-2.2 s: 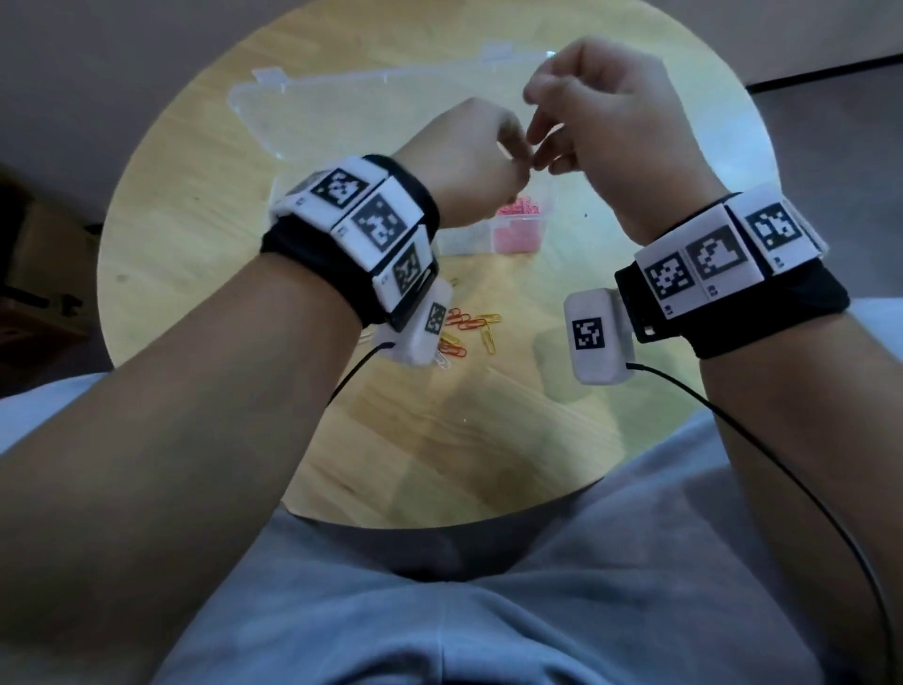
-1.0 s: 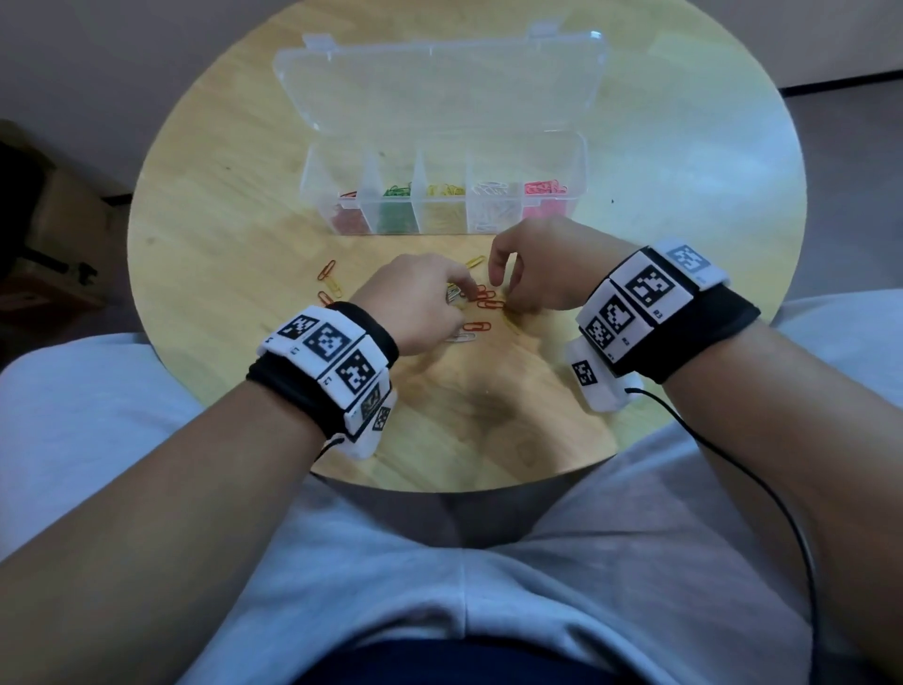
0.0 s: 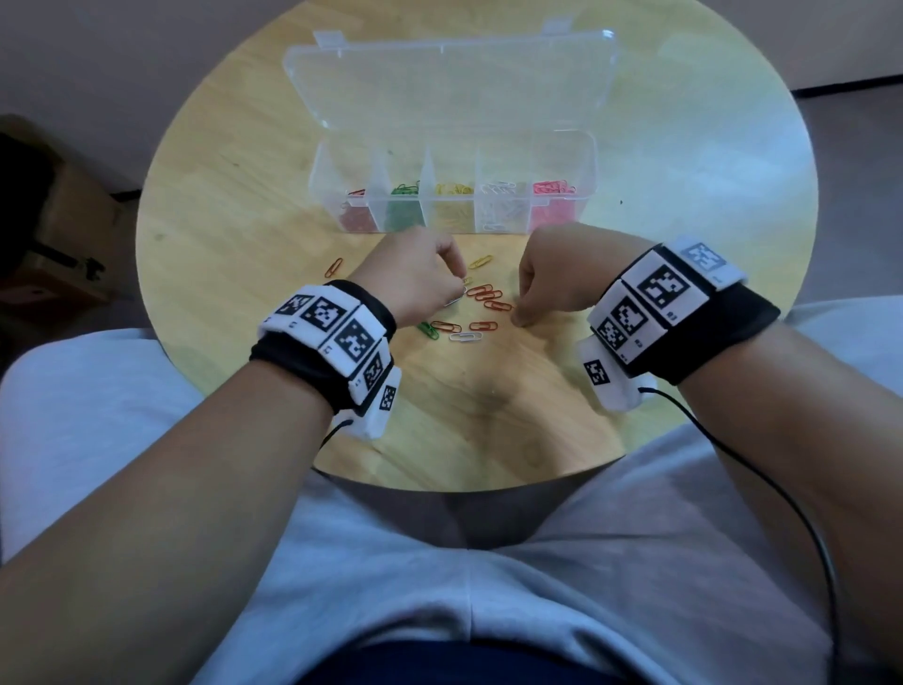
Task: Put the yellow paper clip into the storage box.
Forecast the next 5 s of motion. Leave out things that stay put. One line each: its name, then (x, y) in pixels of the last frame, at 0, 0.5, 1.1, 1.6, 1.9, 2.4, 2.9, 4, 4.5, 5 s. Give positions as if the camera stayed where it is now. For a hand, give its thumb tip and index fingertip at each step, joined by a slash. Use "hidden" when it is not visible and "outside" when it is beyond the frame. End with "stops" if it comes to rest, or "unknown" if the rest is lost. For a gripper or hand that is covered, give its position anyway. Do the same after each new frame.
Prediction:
yellow paper clip: (515, 321) hidden hidden (522, 269) (463, 268) (480, 129) hidden hidden hidden hidden
yellow paper clip: (459, 287) (463, 287) (414, 291) (350, 278) (341, 256) hidden hidden hidden hidden hidden
left hand: (456, 275)/(467, 275) (462, 284)/(460, 286) (422, 277)/(406, 291) (379, 244)/(357, 273) (366, 235)/(361, 257) (423, 274)/(441, 293) (446, 85)/(451, 118) (448, 336)/(466, 312) (454, 341)/(470, 321) (434, 315)/(459, 307)
right hand: (505, 321)/(529, 306) (518, 303)/(535, 282) (526, 255)/(543, 255) (526, 255)/(527, 235) (478, 265)/(498, 261) (458, 98)/(449, 68) (492, 117)/(512, 101) (490, 307)/(501, 300) (498, 319)/(503, 314) (506, 292)/(513, 302)

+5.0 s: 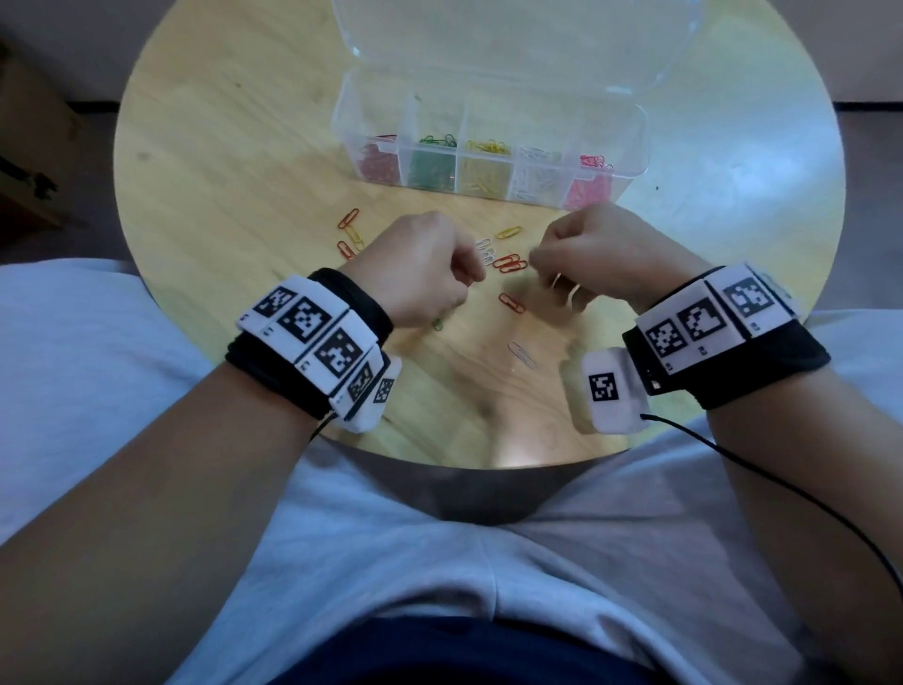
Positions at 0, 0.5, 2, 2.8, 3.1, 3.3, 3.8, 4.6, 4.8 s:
red paper clip: (505, 260) (505, 260) (458, 242) hidden hidden hidden hidden hidden hidden
left hand: (460, 283)/(488, 279) (470, 235)/(462, 261) (451, 237)/(438, 238) (449, 261)/(460, 282) (463, 255)/(460, 293) (449, 257)/(453, 292) (377, 233)/(388, 256) (378, 247)/(400, 267) (332, 193)/(386, 207)
right hand: (541, 268)/(548, 280) (545, 261)/(530, 254) (551, 191)/(598, 194) (518, 294)/(520, 290) (513, 317)/(538, 297) (514, 316)/(545, 312) (505, 217)/(522, 207) (339, 74)/(350, 56) (365, 50)/(374, 25)

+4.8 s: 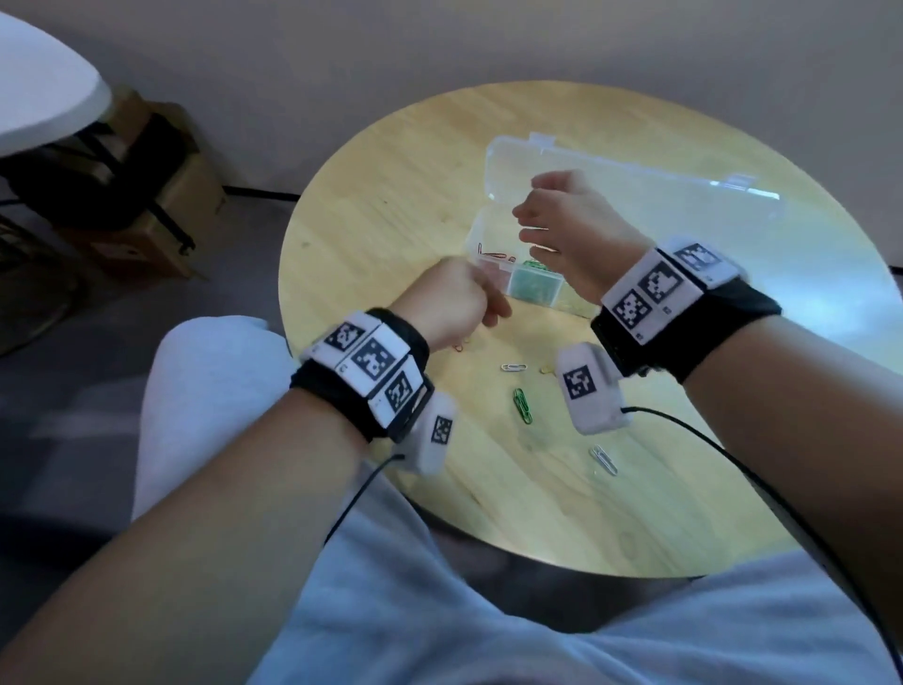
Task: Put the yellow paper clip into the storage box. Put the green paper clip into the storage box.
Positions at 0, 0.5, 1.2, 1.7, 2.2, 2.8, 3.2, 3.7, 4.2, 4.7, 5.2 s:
yellow paper clip: (598, 347) (598, 347) (604, 356) (613, 357) (613, 357) (613, 357) (613, 357) (613, 357) (613, 357) (613, 357) (620, 380)
green paper clips: (522, 405) (522, 405) (522, 405) (526, 421) (517, 421) (505, 430) hidden hidden hidden hidden hidden
left hand: (468, 297)/(511, 315) (522, 218)/(544, 205) (524, 404)/(549, 393) (516, 414)/(531, 418) (515, 392)/(520, 399) (454, 307)/(468, 341) (470, 314)/(473, 335) (522, 252)/(525, 262) (560, 233)/(566, 207) (525, 373)/(539, 353) (548, 355)/(565, 355)
right hand: (519, 205)/(525, 188) (644, 306)/(633, 293) (631, 375)/(597, 344) (603, 437)/(617, 420) (585, 436)/(595, 414) (528, 419)/(522, 420) (510, 428)/(535, 433) (548, 243)/(563, 252) (652, 302)/(646, 316) (619, 372)/(608, 341) (627, 386)/(625, 380)

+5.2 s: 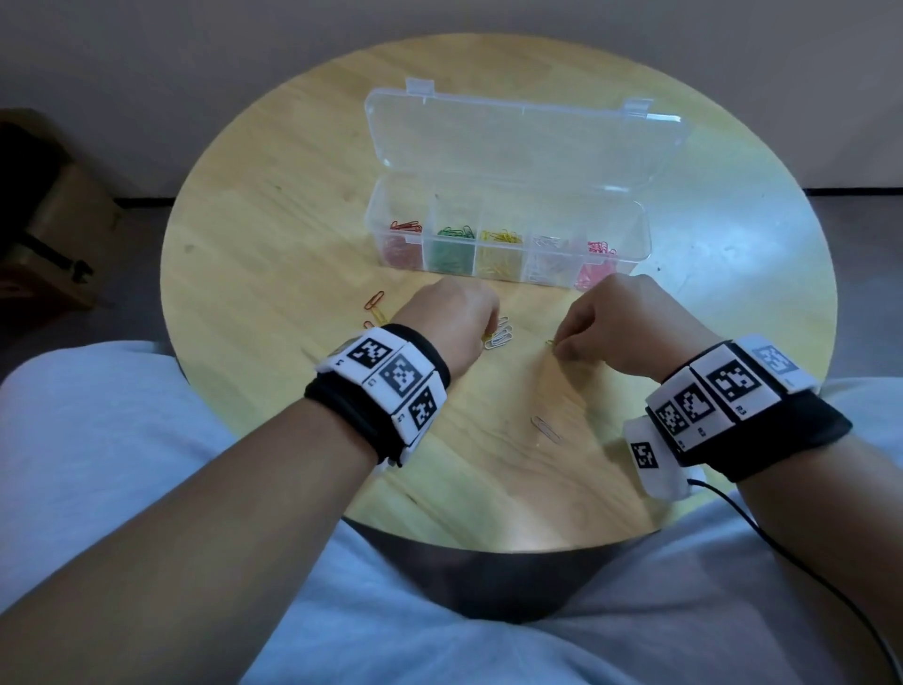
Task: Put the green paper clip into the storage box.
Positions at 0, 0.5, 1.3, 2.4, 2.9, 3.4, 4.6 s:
left hand: (473, 330)/(492, 326) (456, 316)/(459, 319) (379, 269)/(339, 284) (387, 308)/(366, 319) (481, 186)/(459, 206) (525, 220)/(519, 219) (369, 342)/(388, 347)
right hand: (560, 349)/(558, 342) (573, 333)/(570, 343) (538, 234)/(553, 258) (549, 210)/(528, 214) (528, 144)/(527, 159) (568, 275)/(561, 281) (397, 299)/(366, 284)

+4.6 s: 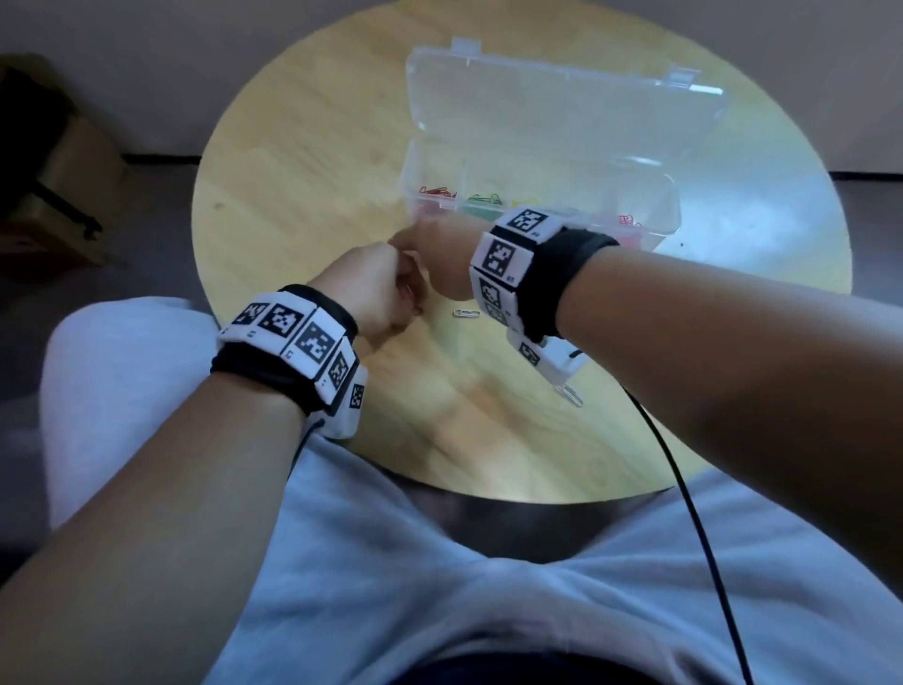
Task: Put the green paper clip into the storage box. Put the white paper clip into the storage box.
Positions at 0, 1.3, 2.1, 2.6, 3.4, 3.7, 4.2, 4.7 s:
white paper clip: (530, 315) (530, 315) (530, 315) (530, 315) (530, 315) (530, 315) (535, 328) (549, 354)
left hand: (403, 305)/(422, 310) (402, 202)/(407, 193) (472, 217)/(485, 209) (474, 310)/(489, 310) (466, 341)/(476, 338) (472, 324)/(483, 330) (486, 263)/(483, 292) (523, 289)/(513, 282)
right hand: (430, 264)/(398, 248) (450, 164)/(433, 163) (582, 325)/(577, 323) (568, 390)/(564, 372) (617, 340)/(592, 332) (586, 316)/(574, 323) (560, 329)/(536, 319) (550, 364)/(559, 353)

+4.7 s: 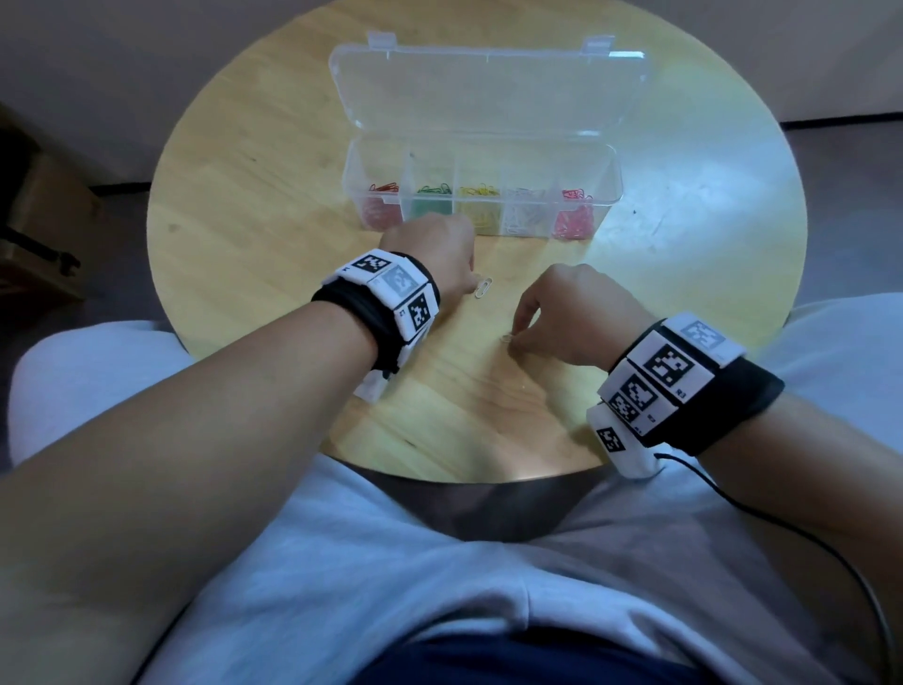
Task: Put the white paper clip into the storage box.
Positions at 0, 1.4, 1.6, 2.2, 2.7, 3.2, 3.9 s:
white paper clip: (483, 287) hidden hidden hidden (615, 173) (566, 164) hidden
left hand: (476, 275)/(467, 269) (434, 287)/(420, 322) (437, 279)/(423, 315) (459, 283)/(439, 320) (506, 272)/(466, 284) (525, 181)/(504, 192) (548, 114)/(566, 92)
right hand: (509, 346)/(516, 334) (493, 297)/(517, 297) (508, 307)/(526, 318) (513, 322)/(539, 321) (599, 155)/(626, 148) (532, 71)/(519, 125) (655, 51)/(642, 50)

